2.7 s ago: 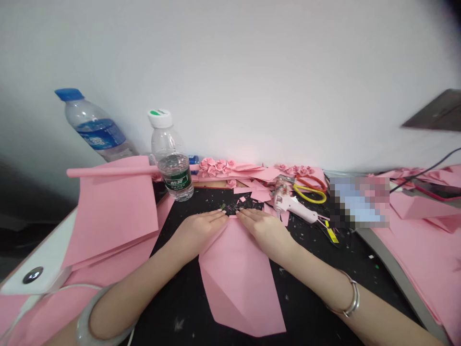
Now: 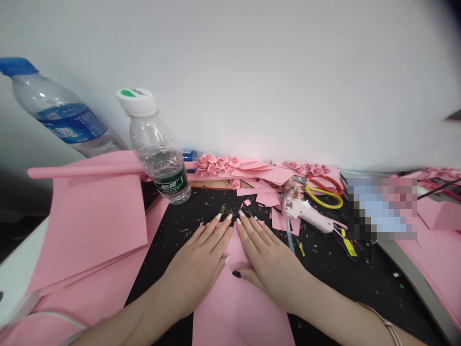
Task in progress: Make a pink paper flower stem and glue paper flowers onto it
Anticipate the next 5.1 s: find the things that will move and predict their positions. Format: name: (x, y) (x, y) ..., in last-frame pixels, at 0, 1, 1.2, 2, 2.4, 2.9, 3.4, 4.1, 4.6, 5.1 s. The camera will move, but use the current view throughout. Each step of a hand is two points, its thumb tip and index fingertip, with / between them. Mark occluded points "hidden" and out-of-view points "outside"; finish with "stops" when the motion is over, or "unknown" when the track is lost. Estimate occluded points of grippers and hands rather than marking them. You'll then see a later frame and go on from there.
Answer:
pink paper sheet with folded edge: (239, 298) (240, 299) (239, 299) (240, 299) (240, 298) (241, 298) (241, 296) (240, 299) (236, 302) (242, 310)
left hand: (226, 252)/(234, 227) (227, 253)/(234, 228) (226, 253)/(234, 228) (226, 252)/(234, 227) (226, 253)/(234, 226) (227, 252)/(234, 226) (227, 253)/(234, 226) (207, 241)/(208, 228) (209, 228)/(211, 232) (221, 233)/(228, 236)
right hand: (237, 266)/(237, 226) (236, 271)/(236, 229) (235, 271)/(236, 229) (235, 273)/(236, 229) (235, 270)/(236, 228) (236, 268)/(236, 228) (235, 258)/(236, 225) (260, 230)/(259, 227) (254, 227)/(256, 230) (256, 229)/(250, 233)

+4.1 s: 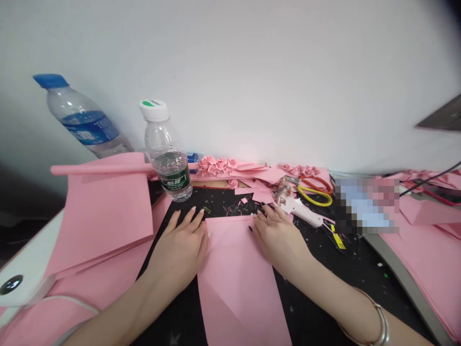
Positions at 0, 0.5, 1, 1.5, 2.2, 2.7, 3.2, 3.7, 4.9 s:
pink paper sheet with folded edge: (238, 286) (234, 289) (240, 294) (239, 297) (239, 299) (239, 295) (238, 294) (240, 287) (239, 294)
left hand: (208, 234)/(208, 223) (209, 222)/(211, 227) (220, 226)/(226, 230) (215, 235)/(223, 235) (217, 258)/(228, 235) (209, 232)/(213, 235) (210, 227)/(214, 230) (210, 224)/(219, 227) (219, 250)/(230, 235)
right hand: (256, 225)/(255, 223) (251, 223)/(252, 225) (252, 224)/(247, 227) (255, 237)/(244, 229) (235, 262)/(242, 229) (259, 229)/(260, 238) (260, 228)/(256, 235) unknown

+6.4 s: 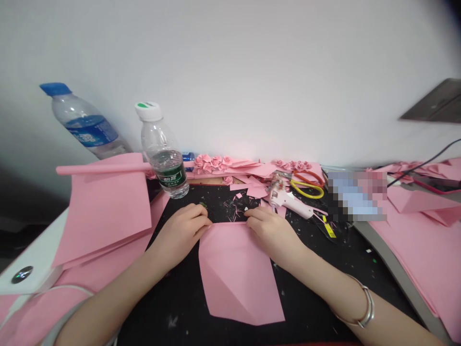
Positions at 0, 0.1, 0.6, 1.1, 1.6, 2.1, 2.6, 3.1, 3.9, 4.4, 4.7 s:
pink paper sheet with folded edge: (238, 272) (238, 272) (234, 281) (237, 273) (237, 272) (237, 259) (232, 265) (236, 259) (237, 256) (230, 262) (233, 259)
left hand: (209, 222)/(212, 228) (208, 226)/(211, 232) (215, 248)/(228, 235) (205, 239)/(211, 235) (206, 222)/(210, 223) (204, 219)/(212, 224) (212, 244)/(228, 228) (205, 234)/(213, 230) (201, 220)/(210, 228) (214, 243)/(228, 231) (208, 238)/(218, 232)
right hand: (253, 224)/(249, 228) (255, 227)/(249, 229) (233, 252)/(227, 231) (261, 235)/(253, 230) (256, 223)/(250, 225) (254, 221)/(250, 226) (238, 243)/(229, 225) (258, 230)/(253, 229) (254, 222)/(252, 227) (237, 243)/(225, 227) (257, 237)/(248, 223)

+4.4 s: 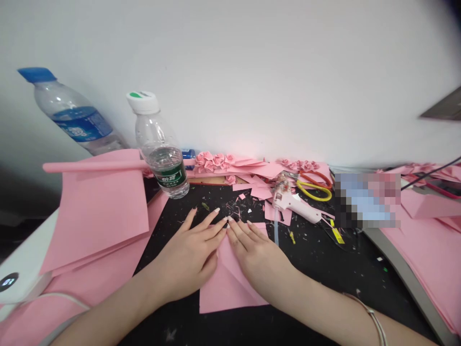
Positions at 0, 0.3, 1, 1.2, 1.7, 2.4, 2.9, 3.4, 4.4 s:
pink paper sheet with folded edge: (232, 269) (235, 266) (239, 263) (239, 263) (237, 261) (234, 263) (236, 261) (238, 259) (233, 258)
left hand: (215, 249)/(231, 235) (209, 243)/(219, 236) (207, 226)/(211, 225) (207, 226)/(210, 229) (202, 232)/(213, 238) (212, 238)/(216, 241) (205, 235)/(203, 240) (206, 230)/(211, 232) (204, 237)/(213, 239)
right hand: (240, 247)/(227, 230) (261, 242)/(251, 226) (258, 223)/(253, 224) (259, 223)/(255, 231) (259, 232)/(257, 241) (254, 241)/(246, 235) (262, 228)/(260, 235) unknown

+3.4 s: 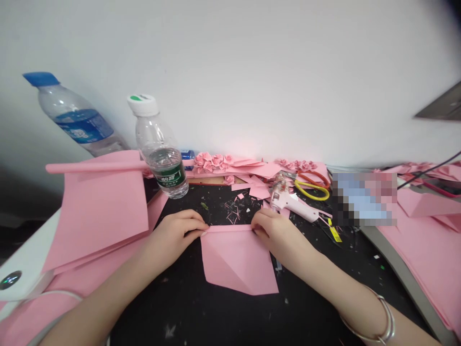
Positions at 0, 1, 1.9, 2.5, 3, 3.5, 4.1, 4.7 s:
pink paper sheet with folded edge: (236, 258) (231, 256) (232, 256) (232, 255) (227, 249) (227, 250) (231, 250) (231, 251)
left hand: (205, 229)/(209, 231) (202, 235)/(212, 238) (206, 235)/(210, 240) (203, 227)/(208, 231) (198, 237)/(211, 235) (210, 236)/(216, 238) (203, 228)/(206, 231) (204, 225)/(210, 230)

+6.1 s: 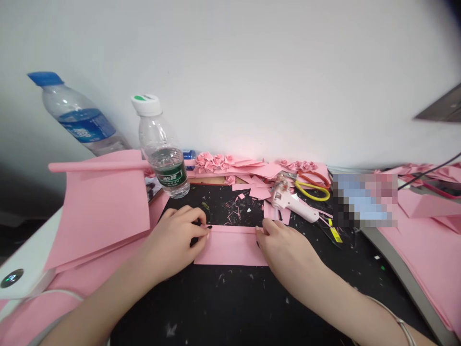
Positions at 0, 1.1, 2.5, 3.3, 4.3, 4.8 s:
left hand: (205, 232)/(207, 242) (205, 226)/(207, 232) (205, 233)/(207, 241) (207, 227)/(209, 229) (212, 238)/(216, 243) (206, 230)/(202, 242)
right hand: (269, 238)/(263, 242) (259, 231)/(255, 231) (279, 245)/(266, 248) (259, 229)/(254, 233) (255, 244)/(248, 240) (259, 229)/(255, 238)

